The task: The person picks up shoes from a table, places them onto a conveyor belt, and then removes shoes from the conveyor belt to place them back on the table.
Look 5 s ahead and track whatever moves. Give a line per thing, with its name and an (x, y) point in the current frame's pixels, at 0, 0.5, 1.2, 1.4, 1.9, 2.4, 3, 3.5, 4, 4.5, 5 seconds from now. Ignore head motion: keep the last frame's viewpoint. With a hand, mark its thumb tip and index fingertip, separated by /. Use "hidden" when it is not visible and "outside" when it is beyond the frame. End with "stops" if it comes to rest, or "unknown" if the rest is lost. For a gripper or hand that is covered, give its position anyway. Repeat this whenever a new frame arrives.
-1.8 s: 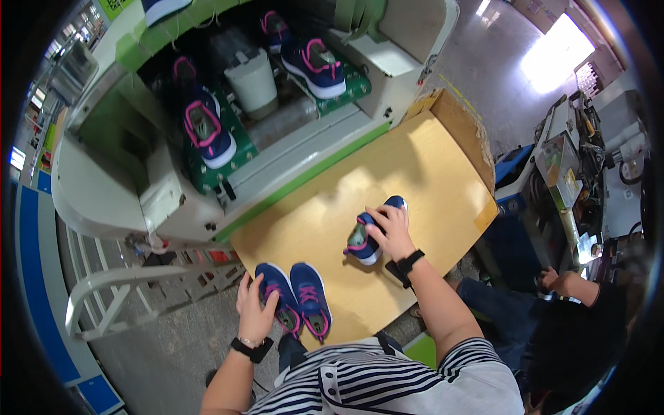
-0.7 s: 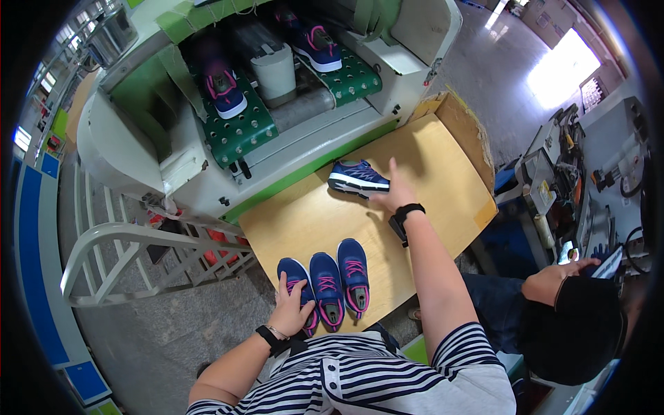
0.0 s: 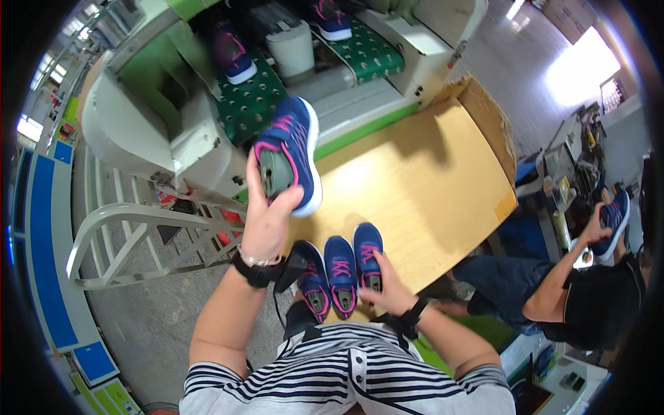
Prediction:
navy sneaker with pink laces: (341, 274) (341, 274) (341, 274) (338, 275) (338, 275) (338, 275) (336, 279) (340, 273) (337, 273) (340, 265) (348, 23)
navy sneaker with pink laces: (368, 259) (395, 122) (342, 28) (342, 28) (342, 28) (342, 28) (342, 28) (342, 28) (342, 28) (342, 28) hidden
navy sneaker with pink laces: (287, 156) (240, 90) (232, 72) (232, 72) (232, 72) (232, 72) (232, 72) (232, 72) (232, 72) (232, 72) hidden
navy sneaker with pink laces: hidden hidden hidden hidden hidden (446, 114) (441, 122) (396, 213) (383, 225) (259, 106) (242, 67)
left hand: (293, 185)/(270, 147) (271, 98)/(225, 88) (348, 296)/(343, 259) (345, 297)/(338, 260) unknown
right hand: (365, 283)/(381, 245) (419, 145)/(434, 111) (369, 285)/(372, 254) (369, 310)/(373, 276) unknown

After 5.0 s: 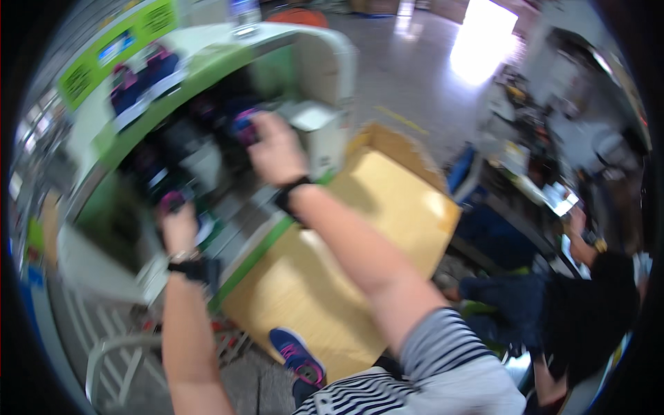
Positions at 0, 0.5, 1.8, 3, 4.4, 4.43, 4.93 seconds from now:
navy sneaker with pink laces: (298, 356) (298, 356) (299, 350) (295, 353) (363, 301) (362, 298) (324, 247)
navy sneaker with pink laces: (244, 124) (227, 123) stops
navy sneaker with pink laces: (171, 195) (163, 195) (149, 163) stops
navy sneaker with pink laces: hidden hidden hidden (454, 247) (295, 267) (294, 274) (276, 272)
left hand: (185, 197)/(178, 191) (183, 207)/(160, 204) (314, 342)/(315, 336) (315, 348)/(316, 341) (306, 291)/(288, 252) (307, 294)/(285, 257) (291, 301)/(258, 267)
right hand: (265, 148)/(263, 119) (337, 341)/(329, 307) (364, 412)/(370, 411) (370, 405)/(376, 402) (366, 329)/(380, 306) (364, 327)/(379, 302) (335, 275)/(356, 247)

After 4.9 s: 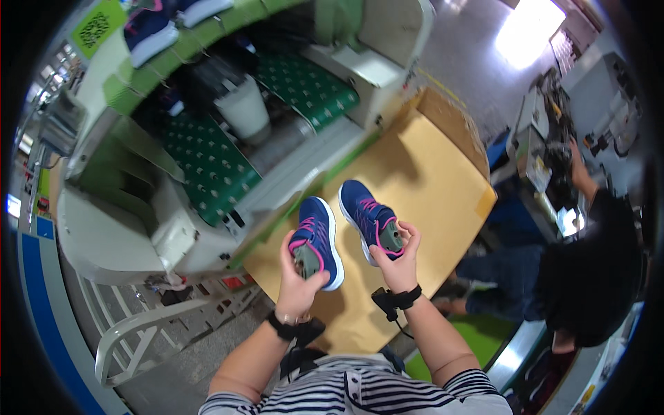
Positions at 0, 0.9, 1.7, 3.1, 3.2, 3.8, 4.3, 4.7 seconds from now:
navy sneaker with pink laces: (371, 220) (262, 59) (262, 59) (262, 59) (262, 59) hidden hidden hidden
navy sneaker with pink laces: (316, 243) (180, 126) (180, 126) (180, 126) (180, 126) hidden hidden hidden
navy sneaker with pink laces: hidden (385, 186) (338, 225) (357, 305) stops
left hand: (326, 273)/(292, 231) (308, 313)/(282, 282) (303, 304)/(264, 270) (333, 327)/(312, 282) (333, 327)/(311, 282) (321, 312)/(305, 265) (322, 302)/(307, 255) unknown
right hand: (373, 248)/(399, 222) (364, 336)/(361, 316) (315, 272)/(347, 236) (366, 392)/(371, 389) (368, 392)/(374, 388) (346, 412)/(349, 412) (346, 412)/(348, 411) (343, 411)/(343, 410)

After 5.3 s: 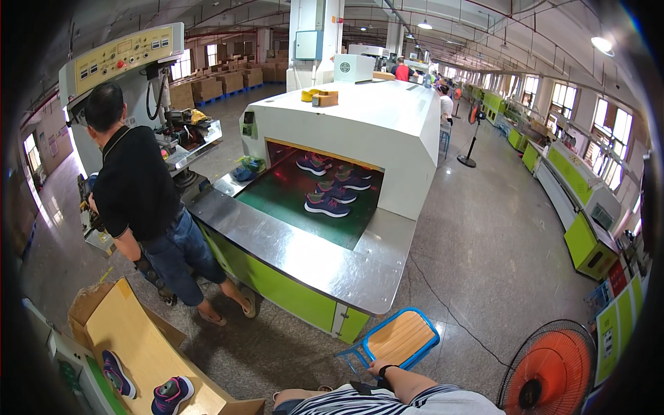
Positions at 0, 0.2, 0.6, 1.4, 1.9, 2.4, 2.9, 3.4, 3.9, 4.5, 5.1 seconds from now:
navy sneaker with pink laces: (172, 395) (172, 395) (172, 395) (172, 395) (172, 395) (172, 395) (172, 395) (172, 395) (172, 395) (172, 395) (156, 399)
right hand: (365, 372)/(368, 368) (365, 372)/(368, 368) (363, 371)/(367, 369) (362, 371)/(366, 368) (363, 370)/(366, 368) (379, 364)/(379, 365) (371, 363)/(371, 364) (362, 373)/(365, 370) (355, 371)/(358, 369) (275, 366)/(274, 357) (176, 395)/(169, 382)

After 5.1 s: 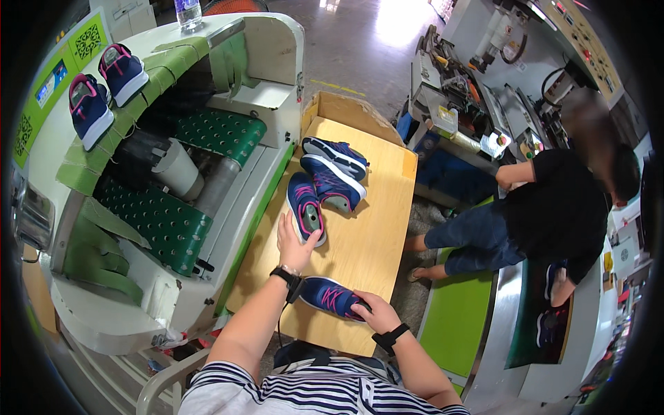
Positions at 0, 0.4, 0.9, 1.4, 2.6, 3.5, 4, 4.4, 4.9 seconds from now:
navy sneaker with pink laces: (334, 298) (344, 297) (344, 297) (344, 297) (331, 302) (330, 303) (322, 315) stops
navy sneaker with pink laces: (306, 207) (305, 199) (303, 246) (225, 236) (125, 197) stops
navy sneaker with pink laces: (334, 184) (328, 180) (344, 227) (305, 192) (173, 122) stops
navy sneaker with pink laces: (337, 156) (337, 156) (337, 156) (337, 156) (350, 259) (330, 263) (341, 267) (342, 265) (341, 299)
navy sneaker with pink laces: hidden hidden hidden hidden (396, 126) (396, 126) (330, 167) (353, 180) (349, 267)
left hand: (316, 234)/(287, 213) (321, 224)/(292, 200) (311, 253)/(282, 236) (237, 253)/(196, 232) (328, 316)/(303, 313) (332, 313)/(310, 308) (367, 282)/(345, 258) (367, 278)/(347, 254) (362, 310)/(344, 287)
right hand: (350, 310)/(356, 290) (337, 218)/(333, 185) (366, 234)/(366, 213) (333, 198)/(331, 168) (380, 281)/(379, 246) (361, 279)/(348, 260) (317, 203)/(321, 167) (357, 192)/(363, 165) (363, 287)/(359, 256)

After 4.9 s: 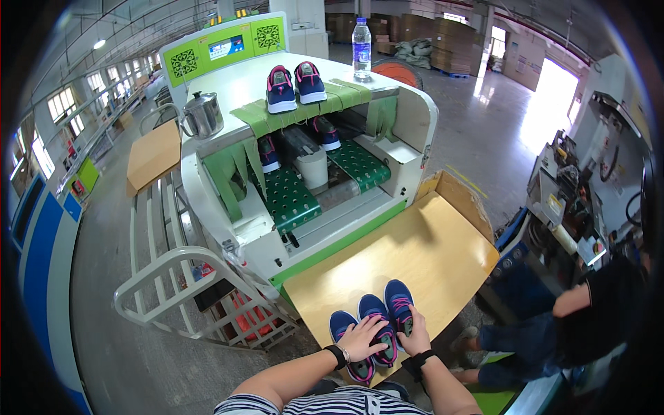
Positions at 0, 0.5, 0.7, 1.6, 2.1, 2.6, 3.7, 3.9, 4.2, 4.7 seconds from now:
navy sneaker with pink laces: (378, 329) (374, 338) (370, 337) stops
navy sneaker with pink laces: (400, 309) (394, 318) (394, 318) (394, 318) (391, 317) (395, 188) (321, 126) hidden hidden hidden
navy sneaker with pink laces: hidden hidden (554, 317) (554, 317) (377, 251) (322, 180) (275, 157) hidden hidden hidden
left hand: (387, 347)/(386, 322) (374, 349)/(378, 326) (363, 339)/(366, 316) (372, 346)/(372, 320) (377, 265)/(363, 236) (322, 208)/(294, 187) (351, 346)/(353, 326) (386, 361)/(394, 344) (368, 347)/(381, 333) (368, 343)/(382, 327)
right hand: (401, 333)/(414, 305) (383, 384)/(403, 375) outside outside (389, 340)/(408, 324) (412, 203)/(419, 189) outside/(395, 411) outside outside outside

